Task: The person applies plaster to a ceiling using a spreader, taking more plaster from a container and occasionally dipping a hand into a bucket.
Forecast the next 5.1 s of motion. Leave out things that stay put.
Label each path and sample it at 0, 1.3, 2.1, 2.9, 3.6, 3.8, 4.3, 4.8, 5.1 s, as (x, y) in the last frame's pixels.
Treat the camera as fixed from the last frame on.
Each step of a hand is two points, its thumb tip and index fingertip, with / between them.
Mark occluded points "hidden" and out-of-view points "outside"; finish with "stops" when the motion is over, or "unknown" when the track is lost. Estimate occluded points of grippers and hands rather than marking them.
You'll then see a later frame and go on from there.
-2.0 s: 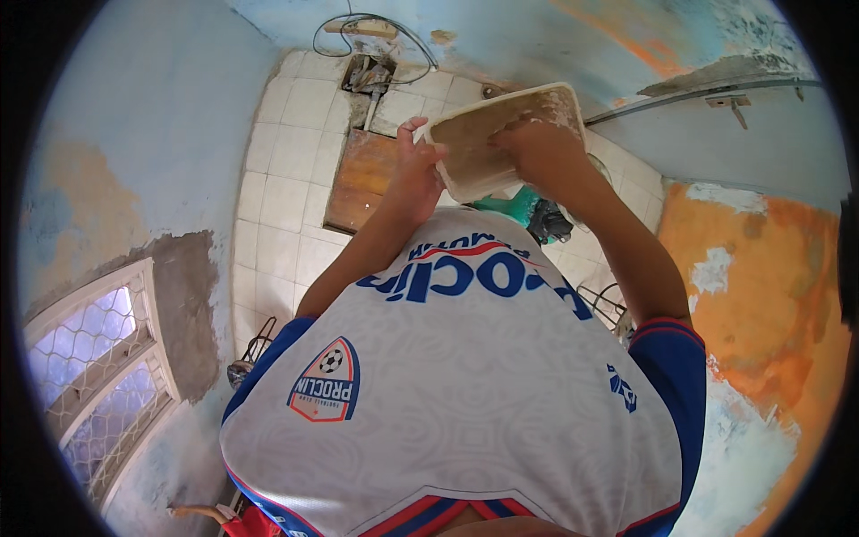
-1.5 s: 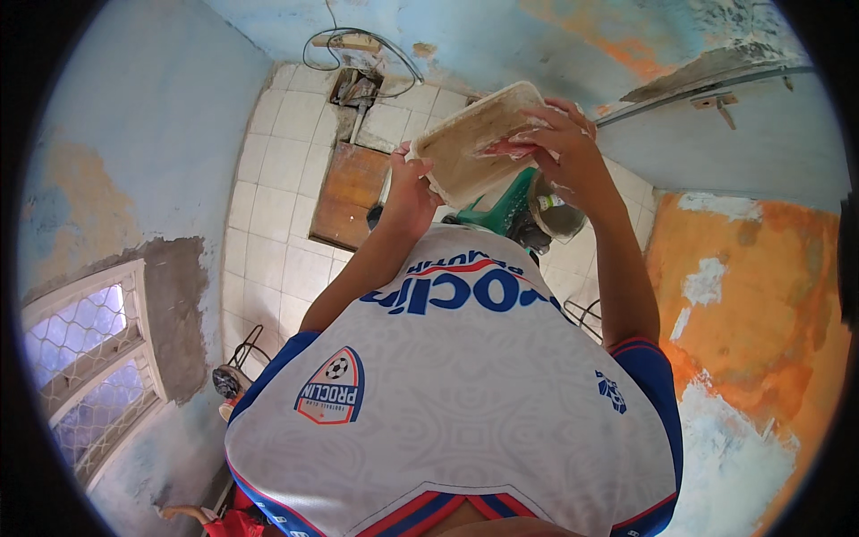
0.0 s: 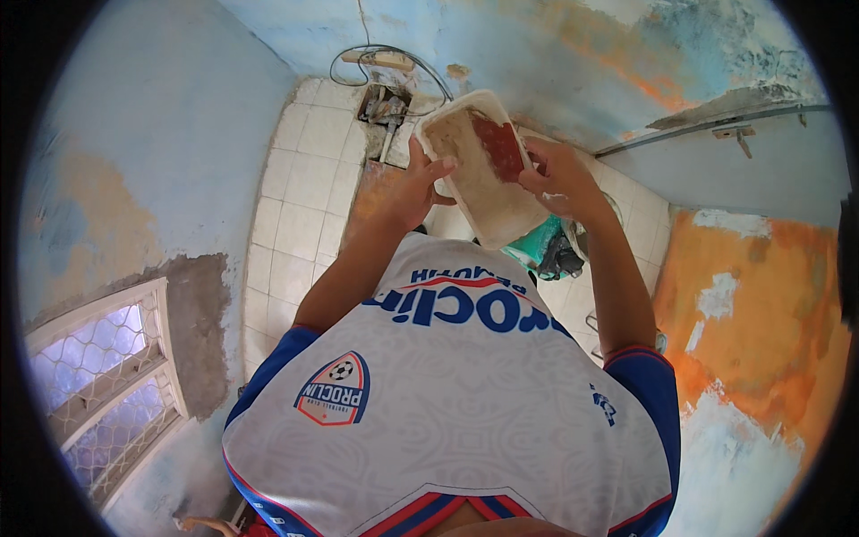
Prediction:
white rectangular plastic tub: (483, 166) (418, 157) (426, 161) (455, 159) (544, 186) (558, 195) (563, 201) (528, 169) (497, 137)
red plastic plaster spreader: (498, 148) (400, 161) (423, 150) (467, 142) (534, 203) (555, 196) (559, 198) (516, 173) (502, 122)
left hand: (450, 157)/(440, 129) (388, 184)/(369, 132) (396, 181)/(377, 132) (426, 172)/(429, 144) (521, 206)/(507, 172) (537, 216)/(516, 183) (542, 218)/(518, 181) (504, 182)/(472, 137) (473, 154)/(440, 111)
right hand: (525, 175)/(522, 161) (406, 178)/(412, 151) (429, 179)/(432, 148) (475, 173)/(477, 145) (548, 214)/(543, 187) (564, 211)/(561, 191) (566, 216)/(561, 192) (530, 189)/(522, 166) (510, 152)/(504, 130)

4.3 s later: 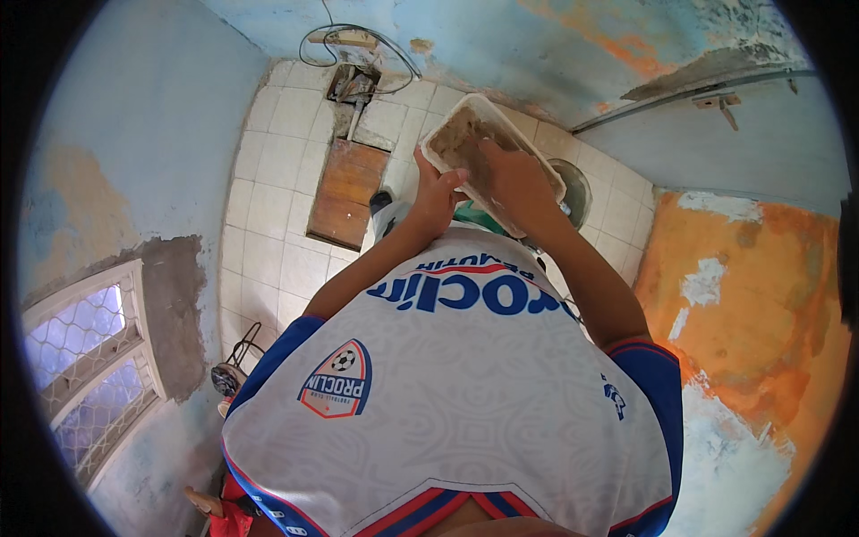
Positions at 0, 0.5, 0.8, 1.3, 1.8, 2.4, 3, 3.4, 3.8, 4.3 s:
white rectangular plastic tub: (489, 156) (443, 121) (403, 89) (377, 77) (374, 87) (373, 76) (369, 66) (365, 67) (376, 75) (407, 98)
red plastic plaster spreader: (481, 150) (431, 128) (411, 75) (381, 70) (367, 102) (386, 67) (386, 65) (378, 62) (385, 61) (396, 96)
left hand: (460, 173)/(440, 138) (411, 135)/(387, 96) (373, 109)/(353, 74) (346, 89)/(334, 72) (344, 96)/(335, 68) (346, 88)/(335, 61) (340, 79)/(336, 50) (332, 83)/(330, 49) (342, 89)/(341, 57) (370, 108)/(366, 71)
right hand: (490, 171)/(483, 144) (447, 143)/(438, 120) (418, 104)/(414, 83) (386, 97)/(385, 67) (377, 105)/(372, 89) (390, 94)/(393, 71) (388, 79)/(388, 61) (378, 80)/(375, 59) (385, 86)/(389, 59) (389, 117)/(400, 91)

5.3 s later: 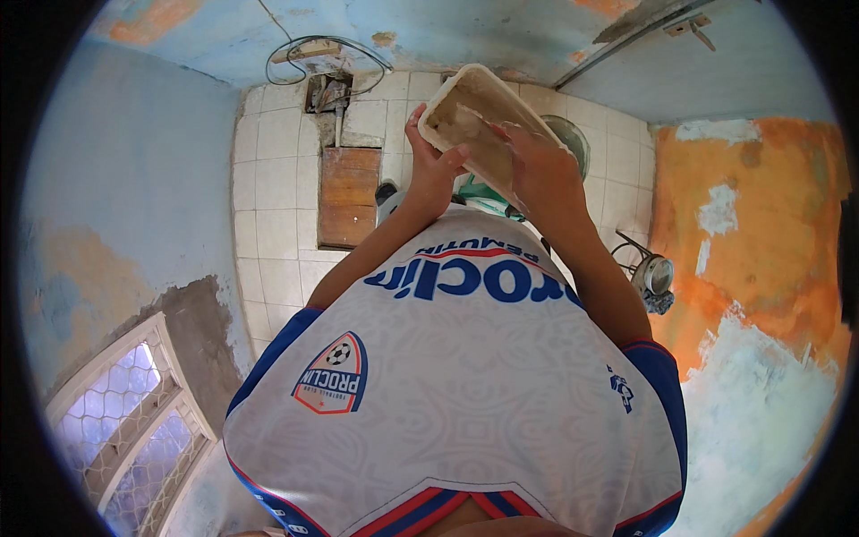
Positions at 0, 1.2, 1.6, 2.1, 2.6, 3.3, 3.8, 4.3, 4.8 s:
white rectangular plastic tub: (489, 132) (443, 120) (404, 107) (362, 90) (328, 79) (322, 75) (334, 82) (337, 83) (329, 86)
red plastic plaster spreader: (497, 134) (450, 108) (402, 96) (362, 79) (332, 67) (308, 55) (328, 59) (323, 72) (315, 90)
left hand: (464, 150)/(431, 110) (414, 131)/(403, 117) (373, 116)/(363, 100) (333, 102)/(326, 80) (305, 95)/(298, 71) (295, 95)/(288, 73) (308, 98)/(301, 79) (308, 99)/(301, 77) (299, 106)/(292, 75)
right hand: (505, 161)/(497, 129) (454, 127)/(450, 114) (416, 126)/(404, 92) (362, 100)/(360, 73) (337, 93)/(335, 63) (309, 82)/(313, 50) (333, 81)/(332, 58) (326, 88)/(330, 67) (321, 103)/(314, 79)

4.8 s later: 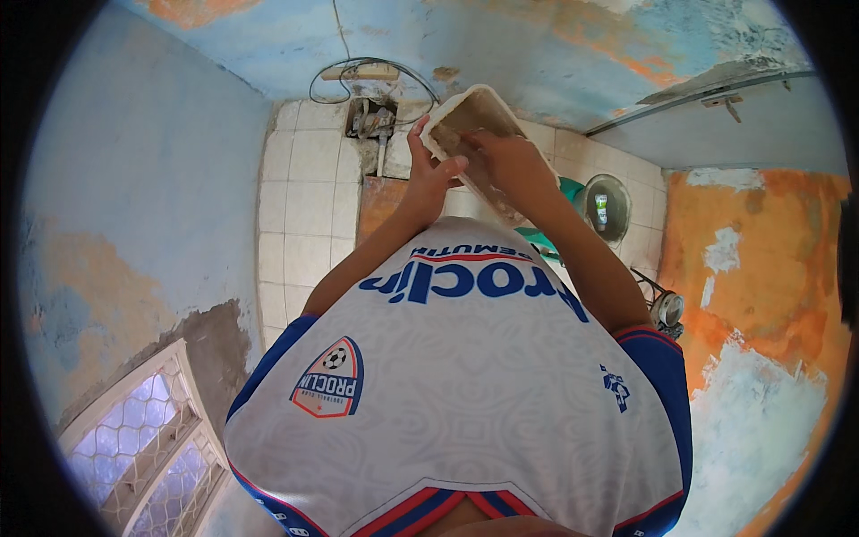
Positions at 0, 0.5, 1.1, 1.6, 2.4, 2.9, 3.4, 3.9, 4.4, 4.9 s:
white rectangular plastic tub: (487, 148) (490, 156) (498, 166) (556, 174) (619, 197) (613, 204) (605, 203) (577, 182) (525, 155) (485, 141)
red plastic plaster spreader: (471, 148) (461, 162) (486, 156) (544, 165) (624, 184) (618, 208) (603, 187) (565, 165) (504, 139) (459, 125)
left hand: (460, 162)/(432, 119) (460, 174)/(437, 131) (476, 179)/(446, 132) (532, 187)/(502, 134) (606, 207)/(576, 168) (603, 216)/(571, 178) (594, 215)/(558, 177) (560, 193)/(528, 151) (500, 162)/(471, 121) (459, 152)/(430, 112)
right hand: (478, 163)/(469, 134) (465, 181)/(458, 153) (488, 175)/(481, 149) (543, 187)/(543, 159) (622, 201)/(618, 187) (624, 218)/(617, 204) (600, 207)/(601, 183) (562, 185)/(561, 160) (508, 161)/(503, 134) (464, 148)/(460, 120)

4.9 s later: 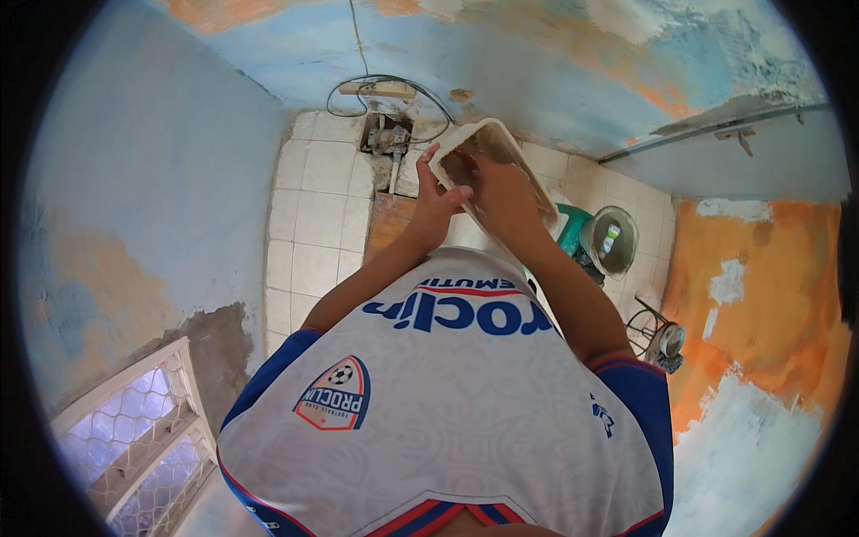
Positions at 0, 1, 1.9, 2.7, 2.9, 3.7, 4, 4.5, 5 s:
white rectangular plastic tub: (491, 179) (452, 178) (458, 182) (456, 170) (456, 174) (449, 166) (448, 172) (487, 185) (562, 227)
red plastic plaster spreader: (467, 161) (438, 154) (439, 163) (454, 152) (450, 164) (447, 190) (451, 177) (504, 198) (599, 244)
left hand: (465, 190)/(439, 145) (424, 190)/(405, 151) (430, 197)/(410, 151) (431, 182)/(406, 154) (429, 187)/(403, 157) (423, 181)/(396, 157) (422, 182)/(397, 171) (463, 191)/(425, 182) (549, 228)/(501, 217)
right hand: (470, 185)/(468, 157) (445, 184)/(438, 156) (439, 188)/(435, 165) (457, 175)/(455, 149) (449, 186)/(439, 160) (454, 196)/(449, 184) (474, 197)/(466, 180) (532, 228)/(520, 207) (604, 265)/(606, 248)

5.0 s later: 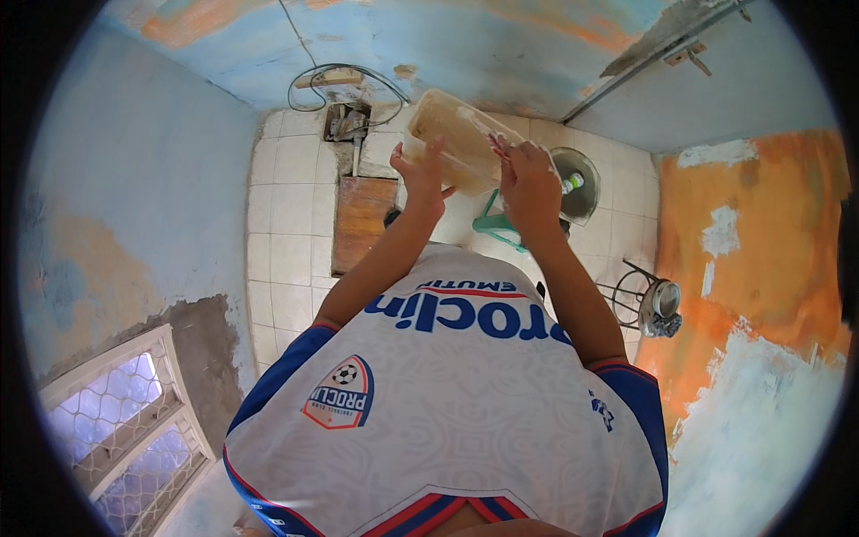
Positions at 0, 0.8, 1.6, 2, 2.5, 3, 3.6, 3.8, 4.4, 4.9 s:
white rectangular plastic tub: (464, 142) (488, 133) (520, 158) (525, 150) (528, 153) (525, 140) (507, 127) (503, 137) (500, 151) (472, 141)
red plastic plaster spreader: (491, 140) (544, 155) (573, 146) (577, 158) (642, 131) (598, 141) (565, 164) (556, 171) (539, 197) (527, 200)
left hand: (440, 138)/(405, 147) (461, 122)/(436, 131) (485, 129)/(483, 126) (487, 117)/(502, 124) (490, 121)/(506, 128) (494, 115)/(492, 119) (476, 122)/(443, 124) (477, 145)/(440, 140) (481, 164)/(439, 155) (445, 151)/(415, 152)
right hand: (505, 164)/(501, 143) (560, 189)/(549, 173) (602, 176)/(585, 162) (615, 189)/(593, 175) (682, 167)/(666, 148) (614, 143)/(607, 138) (581, 164)/(576, 161) (569, 168)/(566, 168) (549, 193)/(543, 193) (543, 195)/(537, 200)

